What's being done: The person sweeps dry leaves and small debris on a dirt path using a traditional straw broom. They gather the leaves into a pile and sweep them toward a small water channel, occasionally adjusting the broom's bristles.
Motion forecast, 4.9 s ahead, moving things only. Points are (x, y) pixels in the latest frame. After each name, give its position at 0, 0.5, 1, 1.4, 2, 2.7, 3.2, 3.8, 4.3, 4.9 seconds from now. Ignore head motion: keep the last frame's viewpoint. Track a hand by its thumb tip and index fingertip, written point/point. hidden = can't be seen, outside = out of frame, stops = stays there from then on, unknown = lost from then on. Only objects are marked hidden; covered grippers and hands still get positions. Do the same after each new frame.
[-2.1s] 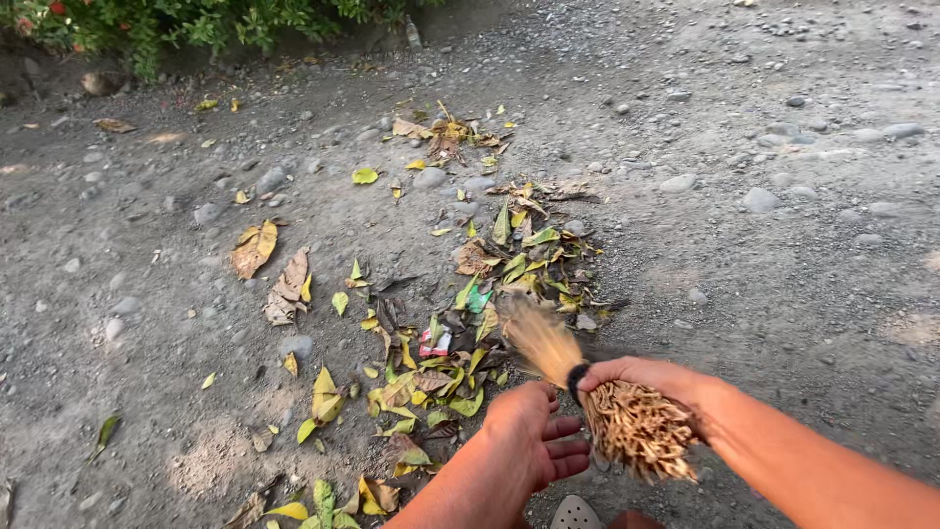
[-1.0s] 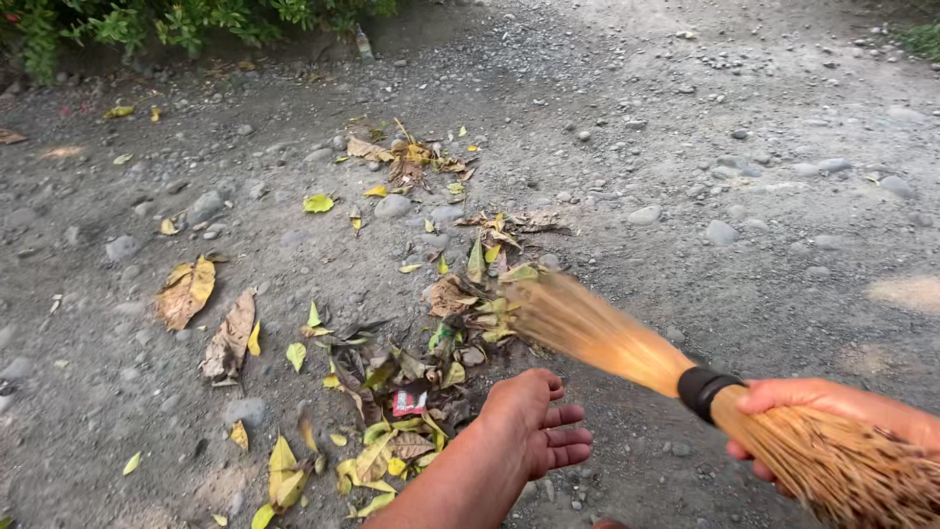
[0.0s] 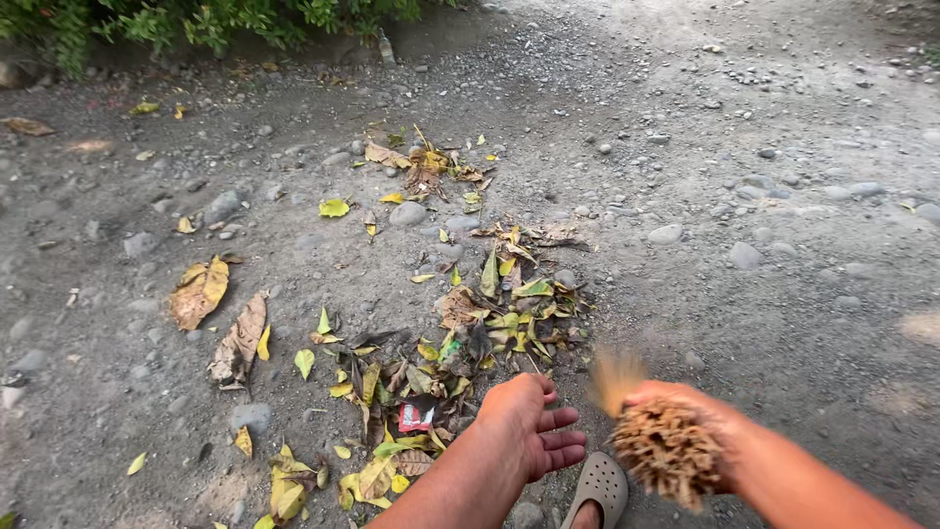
straw broom with black band: (646, 420) (705, 363) (619, 351) (653, 317) (660, 278) (632, 267) (555, 271) (544, 245) (621, 191) (602, 166)
large pile of green and yellow leaves: (448, 353) (448, 353) (440, 341) (443, 347) (428, 333) (385, 316) (370, 325) (403, 324) (378, 321) (378, 321)
left hand: (548, 385)/(553, 399) (551, 357)/(558, 370) (553, 357)/(563, 369) (547, 350)/(553, 361) (555, 317)/(562, 332) (519, 281)/(528, 296) (502, 274)/(514, 288) (509, 258)/(517, 271) (532, 221)/(538, 235) (519, 199)/(526, 211)
right hand: (646, 388)/(637, 404) (726, 356)/(709, 395) (662, 335)/(649, 373) (634, 301)/(633, 319) (675, 272)/(675, 299) (661, 261)/(657, 286) (581, 257)/(576, 285) (549, 235)/(549, 252) (616, 187)/(620, 206) (614, 155)/(615, 179)

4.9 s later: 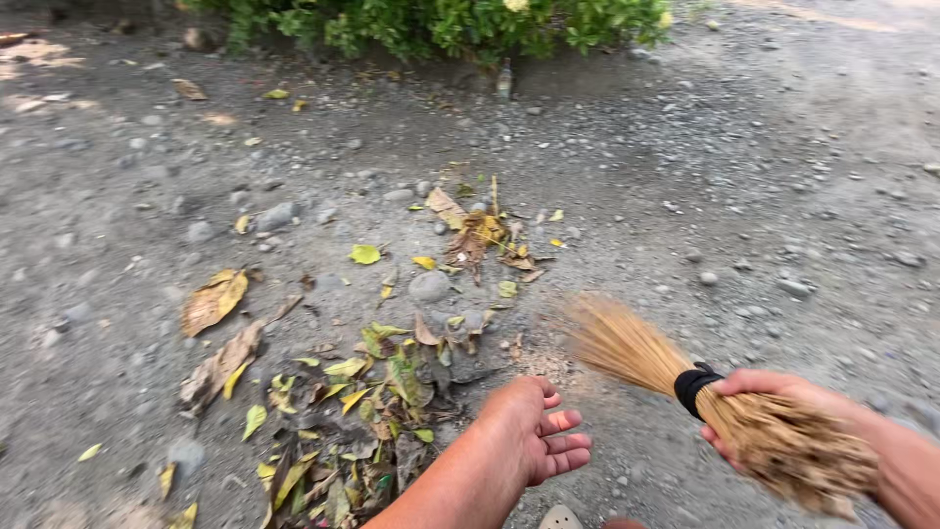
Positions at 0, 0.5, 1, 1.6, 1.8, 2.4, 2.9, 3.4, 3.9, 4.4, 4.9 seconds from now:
straw broom with black band: (699, 391) (549, 336) (588, 326) (648, 340) (603, 304) (585, 261) (619, 241) (541, 227) (564, 220) (560, 208) (512, 192)
small pile of brown dry leaves: (477, 235) (477, 235) (477, 235) (477, 235) (477, 235) (477, 235) (477, 235) (532, 174) (505, 192) (476, 181) (470, 195)
left hand: (550, 390)/(559, 403) (548, 294)/(581, 329) (594, 300)/(606, 323) (657, 314)/(677, 339) (602, 279)/(619, 291) (581, 242)/(598, 245) (632, 212)/(650, 222) (552, 208)/(564, 221) (555, 203)/(574, 205) (560, 185)/(588, 195) (525, 175)/(545, 182)
right hand: (723, 388)/(713, 419) (559, 297)/(550, 310) (703, 304)/(688, 328) (741, 312)/(731, 328) (794, 309)/(778, 323) (690, 255)/(680, 268) (679, 228)/(672, 240) (696, 223)/(691, 236) (697, 220)/(689, 233) (638, 219)/(631, 231) (657, 221)/(655, 232)

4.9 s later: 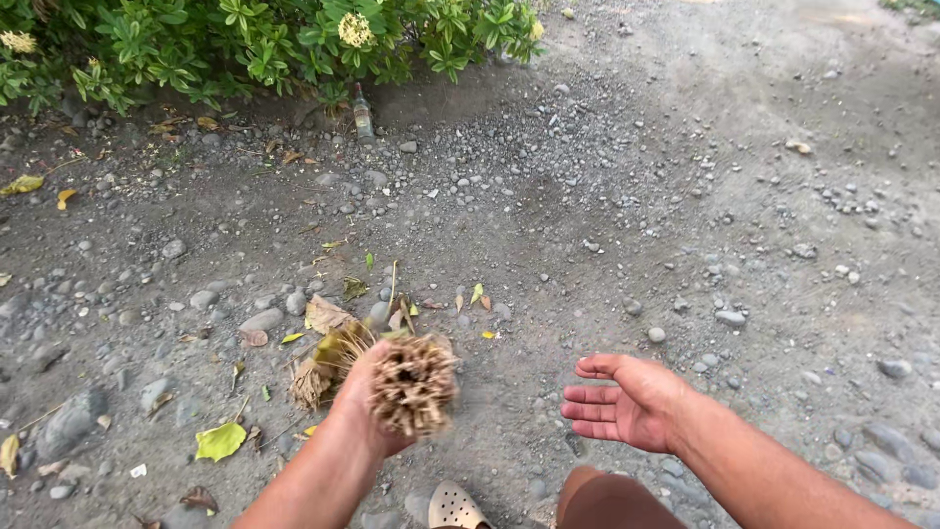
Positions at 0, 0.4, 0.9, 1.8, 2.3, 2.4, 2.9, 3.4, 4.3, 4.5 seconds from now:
straw broom with black band: (391, 373) (506, 328) (560, 302) (529, 295) (332, 376) (325, 390) (466, 266) (526, 205) (638, 182) (585, 176)
small pile of brown dry leaves: (329, 357) (357, 342) (357, 342) (357, 342) (338, 390) (350, 386) (271, 427) (314, 444) stops
left hand: (402, 342)/(433, 346) (481, 307)/(514, 306) (565, 277)/(584, 282) (514, 276)/(540, 280) (302, 355)/(330, 356) (297, 364)/(327, 364) (444, 261)/(458, 271) (526, 220)/(534, 226) (613, 254)/(607, 255) (604, 240)/(601, 260)
right hand: (584, 364)/(581, 370) (601, 338)/(592, 344) (657, 284)/(648, 295) (576, 291)/(567, 303) (531, 315)/(529, 325) (500, 304)/(498, 316) (447, 235)/(472, 271) (520, 200)/(529, 217) (623, 178)/(639, 181) (581, 175)/(591, 179)

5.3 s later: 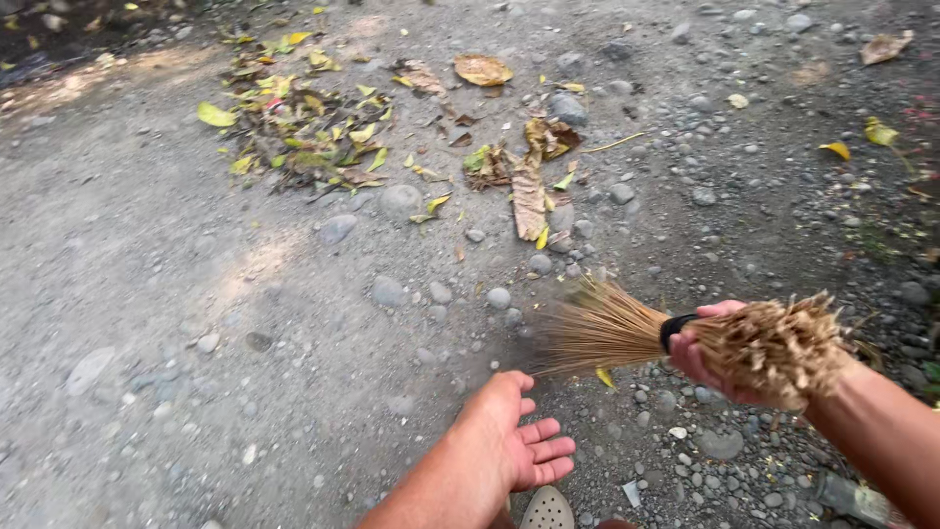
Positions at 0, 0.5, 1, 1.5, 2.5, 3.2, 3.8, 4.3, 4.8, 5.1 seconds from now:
straw broom with black band: (681, 335) (572, 316) (619, 339) (715, 330) (792, 343) (673, 258) (666, 166) (614, 159) (671, 122) (628, 138)
small pile of brown dry leaves: (526, 166) (526, 166) (526, 166) (526, 166) (526, 166) (526, 166) (553, 149) (561, 100) (609, 59) (626, 14)
left hand: (526, 381)/(531, 410) (513, 340)/(525, 369) (537, 322)/(543, 357) (588, 336)/(586, 370) (667, 332)/(661, 362) (616, 276)/(617, 309) (584, 219)/(595, 244) (567, 211)/(578, 240) (587, 206)/(594, 228) (585, 202)/(596, 226)
right hand: (685, 315)/(659, 335) (589, 287)/(567, 319) (646, 333)/(619, 360) (726, 327)/(708, 353) (815, 324)/(792, 352) (694, 238)/(674, 263) (675, 143)/(660, 162) (633, 126)/(618, 150) (678, 102)/(660, 122) (647, 109)/(630, 133)

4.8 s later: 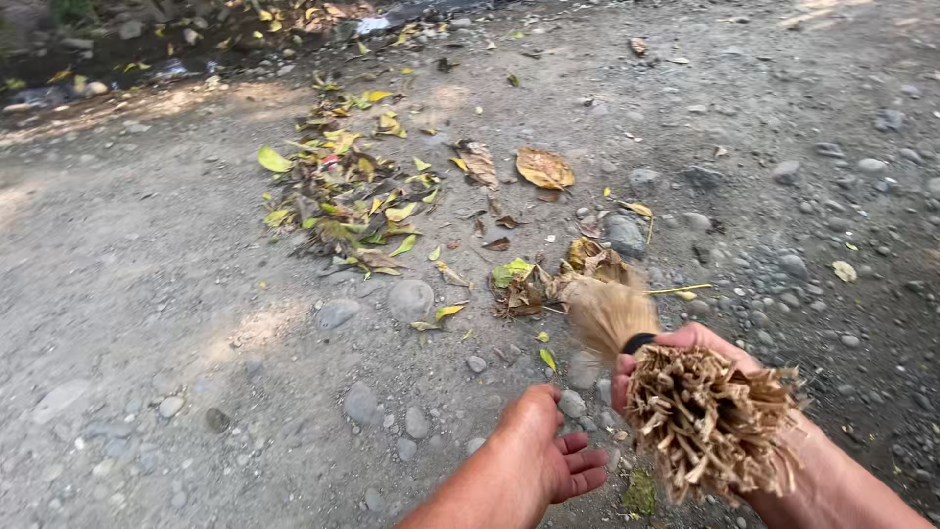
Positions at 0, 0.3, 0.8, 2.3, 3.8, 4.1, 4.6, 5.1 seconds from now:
straw broom with black band: (649, 360) (586, 369) (665, 351) (655, 279) (616, 267) (615, 280) (642, 350) (643, 400)
left hand: (552, 396)/(561, 416) (551, 388)/(564, 413) (548, 382)/(559, 409) (599, 199)/(608, 217) (642, 266)/(639, 308) (652, 303)/(625, 308) (600, 300)/(590, 310) (560, 304)/(535, 317)
right hand: (663, 337)/(636, 355) (618, 337)/(589, 364) (672, 332)/(647, 340) (749, 329)/(713, 341) (650, 278)/(651, 313) (658, 274)/(667, 308) (671, 305)/(644, 371) (698, 484)/(705, 486)

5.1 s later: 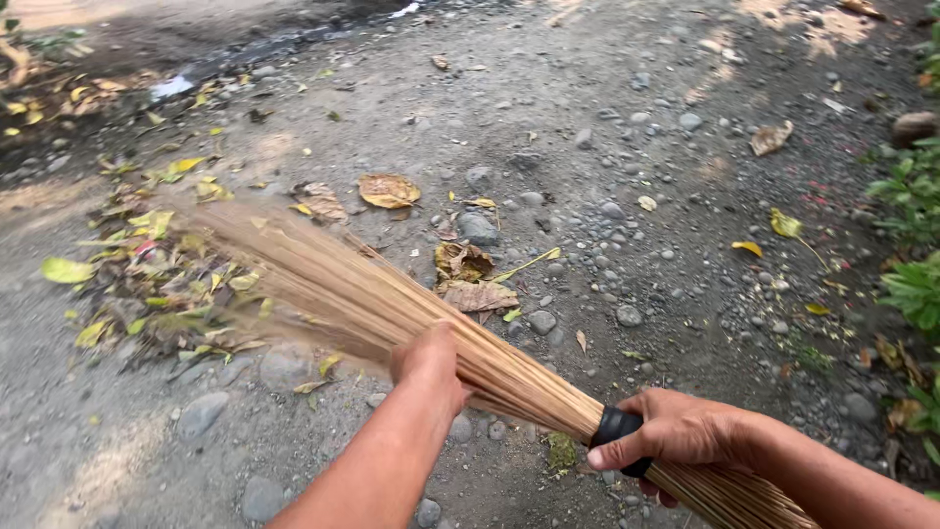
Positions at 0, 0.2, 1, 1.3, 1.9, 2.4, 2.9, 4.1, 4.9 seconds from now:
straw broom with black band: (536, 394) (552, 403) outside outside outside outside outside outside outside
left hand: (444, 324)/(428, 341) (475, 320)/(469, 331) (513, 442)/(512, 452) (517, 448)/(514, 457) (608, 455)/(602, 464) (706, 458)/(694, 474) (704, 429)/(694, 449) (788, 363)/(776, 386) (762, 379)/(754, 402)
right hand: (591, 458)/(606, 456) (558, 444)/(585, 473) outside (646, 523)/(611, 517) outside outside outside outside outside

